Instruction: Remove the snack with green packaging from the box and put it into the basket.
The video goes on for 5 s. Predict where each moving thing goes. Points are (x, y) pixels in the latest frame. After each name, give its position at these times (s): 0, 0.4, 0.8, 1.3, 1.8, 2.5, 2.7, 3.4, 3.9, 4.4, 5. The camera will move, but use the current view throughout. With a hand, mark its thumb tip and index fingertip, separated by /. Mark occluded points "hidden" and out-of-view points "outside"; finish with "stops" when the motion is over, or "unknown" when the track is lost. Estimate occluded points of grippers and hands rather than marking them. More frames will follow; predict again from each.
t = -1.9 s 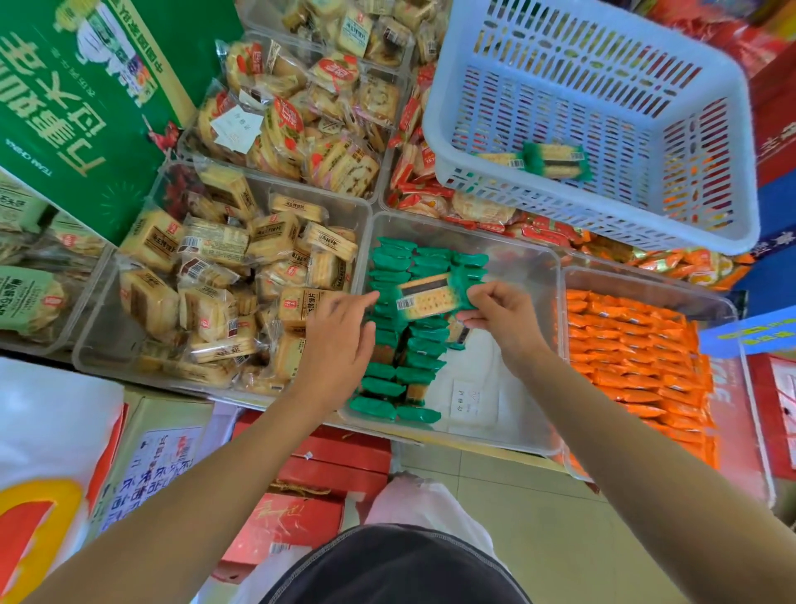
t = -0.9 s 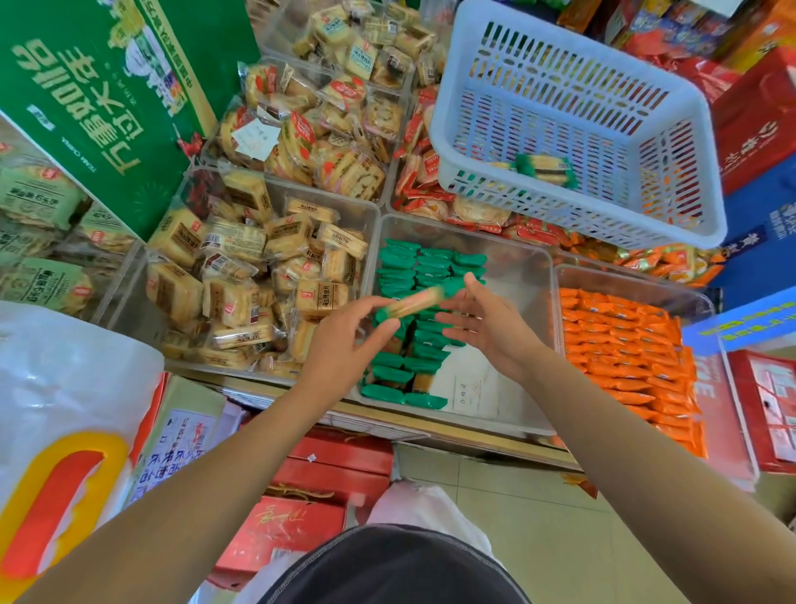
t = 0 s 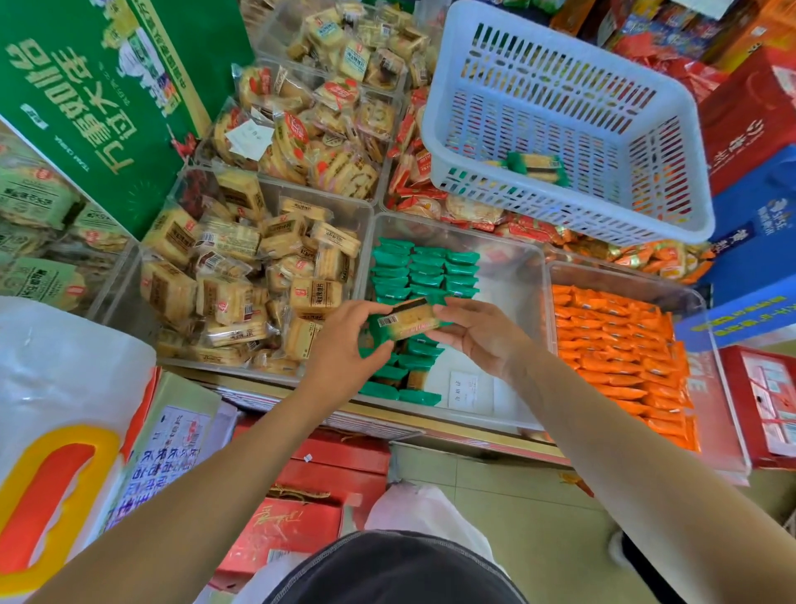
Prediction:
green-wrapped cracker packet: (408, 320) (425, 294) (418, 290) (416, 282) (386, 319) (392, 323) (392, 323) hidden hidden hidden hidden
green-wrapped cracker packet: hidden hidden hidden hidden (389, 301) (388, 302) (405, 279) (450, 283) (430, 296) (426, 316) (429, 323)
left hand: (391, 338)/(389, 304) (395, 358)/(377, 331) (394, 356)/(376, 329) (392, 353)/(371, 342) (387, 358)/(371, 342) (388, 357)/(370, 337) (390, 357)/(375, 334) (397, 317)/(389, 295) (399, 309)/(388, 288) (418, 326)/(407, 323) (398, 328)/(397, 340)
right hand: (432, 309)/(430, 304) (442, 293)/(449, 275) (437, 290)/(441, 273) (438, 284)/(443, 267) (389, 326)/(386, 312) (398, 304)/(401, 301) (430, 274)/(435, 270) (485, 281)/(484, 284) (465, 281)/(458, 293) (467, 296)/(453, 294) (473, 308)/(462, 313)

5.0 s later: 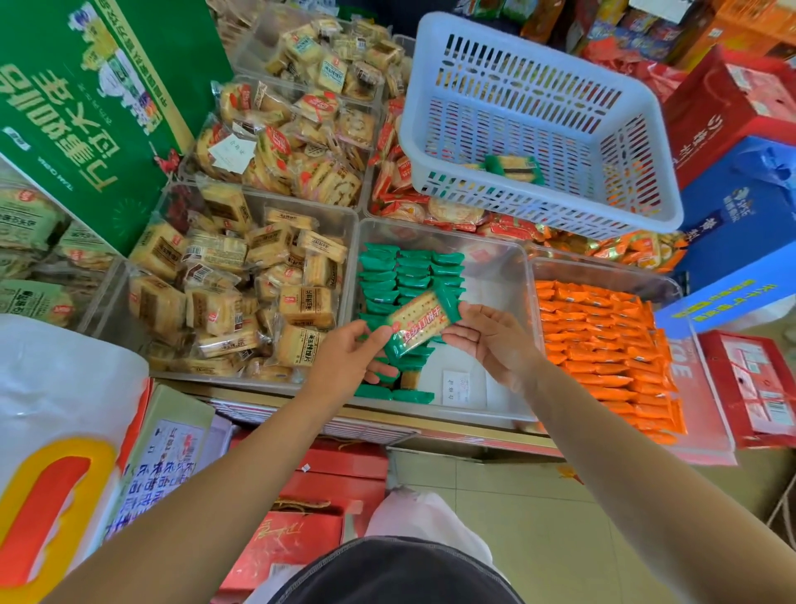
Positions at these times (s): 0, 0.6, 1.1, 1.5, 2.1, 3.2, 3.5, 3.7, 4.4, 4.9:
green-wrapped cracker packet: (418, 321) (426, 305) (410, 282) (386, 311) (384, 316) hidden hidden hidden hidden hidden
green-wrapped cracker packet: hidden hidden hidden (379, 293) (381, 297) (424, 287) (410, 312) (409, 320) (409, 340) (408, 336)
left hand: (388, 328)/(388, 341) (388, 339)/(384, 307) (395, 342)/(378, 323) (381, 352)/(365, 343) (382, 347)/(363, 333) (403, 298)/(401, 292) (382, 317)/(385, 314) (387, 325)/(369, 304) (380, 331)/(391, 348) (383, 353)/(370, 347)
right hand: (460, 305)/(449, 311) (448, 302)/(450, 293) (425, 279)/(425, 262) (386, 316)/(380, 303) (393, 298)/(390, 287) (457, 271)/(446, 277) (444, 294)/(438, 298) (444, 305)/(439, 313) (442, 326)/(440, 325) (447, 314)/(438, 333)

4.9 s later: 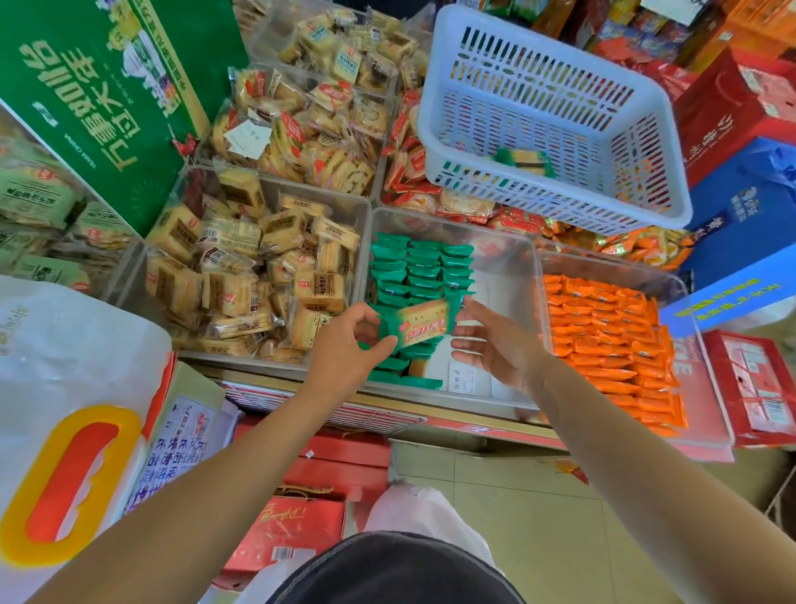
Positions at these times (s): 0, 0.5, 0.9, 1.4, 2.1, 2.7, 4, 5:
green-wrapped cracker packet: (420, 323) (443, 278) (421, 260) (394, 286) (392, 291) hidden hidden hidden
green-wrapped cracker packet: hidden hidden hidden (386, 271) (388, 278) (416, 232) (421, 314) (419, 313)
left hand: (397, 338)/(384, 331) (405, 323)/(398, 296) (417, 316)/(398, 282) (402, 325)/(377, 313) (400, 314)/(376, 298) (410, 308)/(386, 273) (400, 320)/(388, 290) (406, 330)/(398, 321)
right hand: (460, 301)/(450, 321) (463, 278)/(465, 269) (435, 259)/(439, 242) (396, 289)/(391, 278) (399, 276)/(397, 269) (449, 233)/(450, 230) (447, 288)/(441, 299) (458, 295)/(447, 300)

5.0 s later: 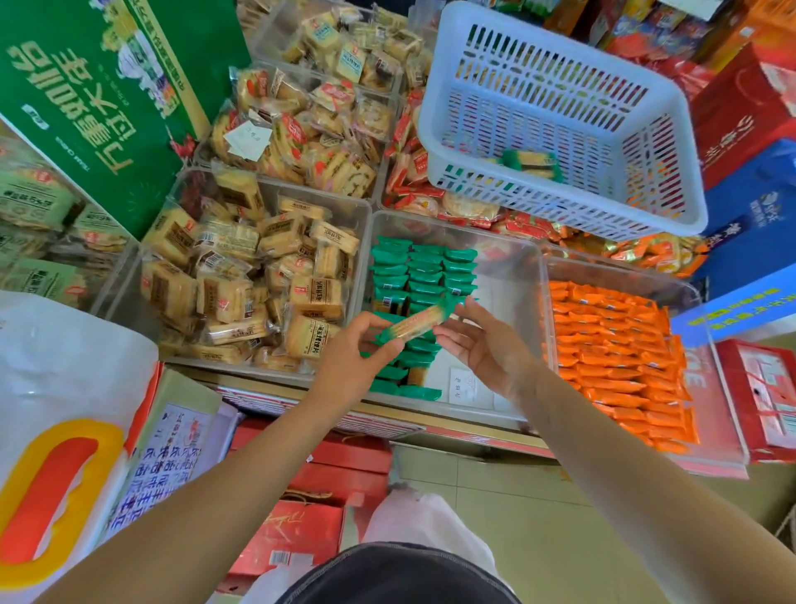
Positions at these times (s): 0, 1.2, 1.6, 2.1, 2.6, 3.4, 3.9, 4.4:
green-wrapped cracker packet: (417, 323) (399, 274) (390, 288) (395, 286) (395, 286) hidden hidden hidden
green-wrapped cracker packet: hidden hidden (386, 270) (386, 270) (392, 276) (450, 253) (418, 284) (402, 317)
left hand: (402, 339)/(394, 330) (406, 328)/(391, 290) (397, 328)/(377, 310) (398, 313)/(376, 291) (399, 316)/(376, 299) (410, 285)/(395, 259) (398, 295)/(382, 276) (394, 351)/(380, 297)
right hand: (458, 303)/(446, 308) (408, 275)/(400, 259) (396, 286)/(389, 278) (405, 268)/(401, 262) (404, 272)/(402, 275) (485, 262)/(483, 258) (455, 267)/(442, 275) (436, 296)/(429, 304)

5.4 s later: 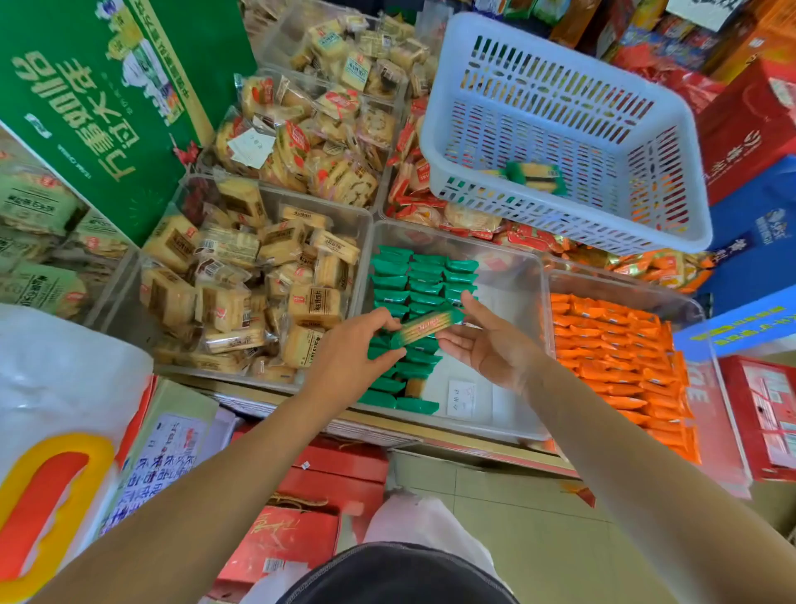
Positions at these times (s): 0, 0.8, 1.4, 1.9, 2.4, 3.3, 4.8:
green-wrapped cracker packet: (424, 326) (427, 252) (392, 284) (395, 283) (395, 283) hidden hidden
green-wrapped cracker packet: hidden hidden (390, 266) (391, 269) (409, 252) (429, 275) (433, 278)
left hand: (404, 348)/(398, 329) (409, 312)/(391, 273) (389, 333)/(374, 307) (400, 320)/(386, 282) (400, 315)/(390, 278) (425, 295)/(402, 263) (389, 298)/(384, 276)
right hand: (456, 299)/(442, 311) (451, 261)/(450, 239) (400, 285)/(392, 279) (401, 270)/(400, 261) (434, 252)/(435, 250) (461, 274)/(457, 274) (456, 274)/(456, 272)

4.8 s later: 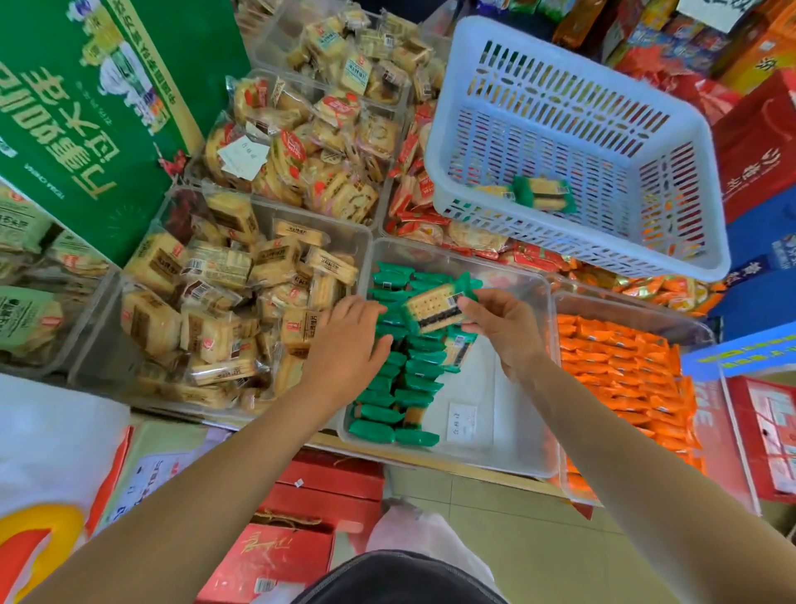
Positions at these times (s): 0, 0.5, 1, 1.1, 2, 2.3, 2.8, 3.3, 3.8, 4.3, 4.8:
green-wrapped cracker packet: (437, 308) (422, 269) (389, 292) (389, 293) (396, 287) (396, 287) hidden hidden hidden hidden hidden
green-wrapped cracker packet: hidden hidden (390, 277) (390, 277) (395, 266) (446, 265) (431, 302) (406, 353) (400, 358) (409, 361) (426, 330)
left hand: (390, 328)/(384, 302) (412, 331)/(396, 290) (395, 341)/(380, 317) (395, 342)/(381, 318) (399, 334)/(387, 297) (400, 329)/(390, 289) (412, 308)/(408, 296) (376, 350)/(373, 336) (381, 373)/(391, 363) (382, 373)/(381, 368) (397, 370)/(400, 340)
right hand: (460, 302)/(461, 299) (443, 274)/(449, 265) (400, 295)/(394, 286) (403, 297)/(397, 291) (421, 264)/(420, 266) (488, 265)/(485, 269) (472, 288)/(464, 288) (444, 334)/(438, 329) (446, 338)/(435, 327) (458, 336)/(448, 345) (452, 325)/(452, 314)

